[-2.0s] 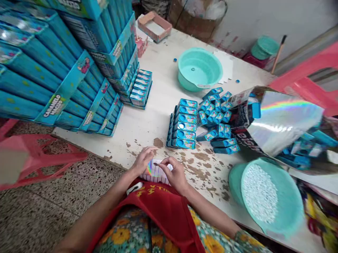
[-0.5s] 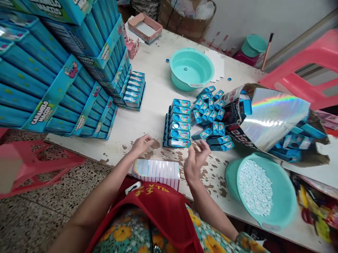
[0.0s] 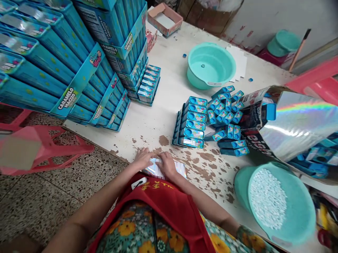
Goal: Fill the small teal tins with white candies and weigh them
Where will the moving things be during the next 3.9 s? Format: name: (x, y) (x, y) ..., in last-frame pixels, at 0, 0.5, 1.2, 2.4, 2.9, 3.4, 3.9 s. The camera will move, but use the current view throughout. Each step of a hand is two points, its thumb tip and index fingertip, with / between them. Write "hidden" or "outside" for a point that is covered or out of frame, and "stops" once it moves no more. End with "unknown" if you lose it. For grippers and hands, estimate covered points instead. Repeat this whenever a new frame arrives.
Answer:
white striped sticker backing sheet: (163, 169) (164, 168) (161, 167) (169, 167) (169, 167) (162, 167) (160, 167)
left hand: (152, 161)/(153, 158) (150, 155)/(152, 154) (152, 154)/(151, 158) (187, 129)/(186, 128) (154, 151)/(153, 146) (148, 157)/(150, 159) (148, 156)/(148, 160)
right hand: (158, 161)/(157, 156) (155, 161)/(156, 156) (158, 164)/(152, 157) (199, 130)/(202, 132) (194, 146)/(200, 141) (154, 159)/(152, 156) (153, 161)/(149, 155)

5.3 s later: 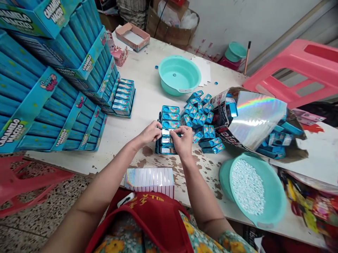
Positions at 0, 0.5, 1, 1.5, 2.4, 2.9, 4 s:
left hand: (162, 133)/(161, 129) (140, 149)/(140, 146) (131, 175)/(132, 170) (128, 173)/(129, 176) (132, 169)/(137, 168) (160, 124)/(161, 121) (126, 171)/(128, 170)
right hand: (173, 130)/(174, 132) (182, 140)/(186, 135) (136, 174)/(137, 169) (136, 171)/(136, 171) (137, 170)/(138, 173) (172, 122)/(174, 124) (131, 172)/(127, 169)

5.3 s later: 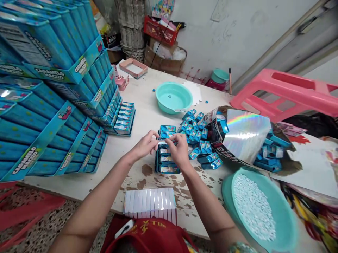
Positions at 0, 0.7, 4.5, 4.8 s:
holographic sticker sheet: (245, 134) (245, 134) (321, 137) outside
left hand: (160, 142)/(160, 139) (160, 139)/(157, 138) (312, 122)/(299, 121) outside
right hand: (168, 140)/(169, 142) (175, 132)/(178, 127) outside outside/(303, 172)

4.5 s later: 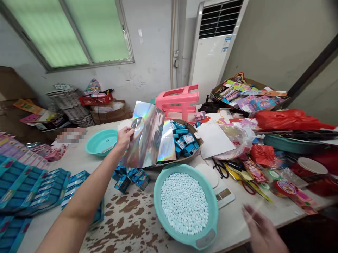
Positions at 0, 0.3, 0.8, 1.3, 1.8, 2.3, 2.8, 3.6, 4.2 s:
holographic sticker sheet: (145, 135) (126, 166) outside outside outside outside outside outside outside
left hand: (135, 130)/(134, 131) (91, 169)/(89, 170) outside outside outside outside (96, 239)/(101, 238) (101, 228)/(107, 224) (49, 193)/(53, 191)
right hand: (241, 212)/(243, 206) (146, 170)/(153, 160) outside/(89, 215) outside outside outside (105, 234)/(107, 237) (97, 231)/(99, 234) (60, 187)/(63, 186)

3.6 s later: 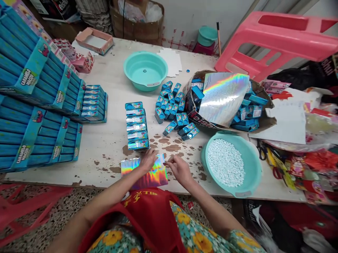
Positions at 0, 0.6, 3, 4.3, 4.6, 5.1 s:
left hand: (159, 156)/(160, 155) (122, 114)/(122, 112) (82, 118)/(69, 115) (153, 154)/(153, 158) stops
right hand: (168, 162)/(169, 164) (130, 111)/(131, 111) (83, 91)/(91, 91) (158, 166)/(154, 160) (158, 156)/(158, 152) (160, 155)/(156, 150)

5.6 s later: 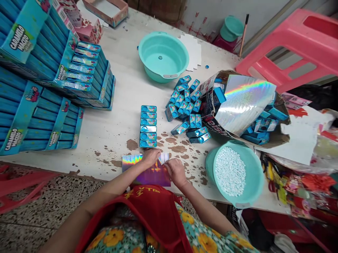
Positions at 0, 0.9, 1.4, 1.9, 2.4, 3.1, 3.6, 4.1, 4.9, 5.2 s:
left hand: (160, 152)/(161, 155) (138, 145)/(136, 151) (134, 147)/(137, 142) (154, 160)/(154, 153) (154, 153)/(154, 155) (145, 147)/(146, 145) (139, 138)/(140, 136) (147, 158)/(145, 156) (147, 155)/(147, 157) (146, 155)/(147, 157)
right hand: (165, 164)/(165, 165) (150, 143)/(150, 145) (150, 142)/(157, 142) (163, 156)/(165, 150) (158, 164)/(156, 156) (152, 144)/(153, 145) (151, 134)/(156, 134) (156, 157)/(157, 152) (154, 163)/(154, 153) (155, 165)/(154, 157)

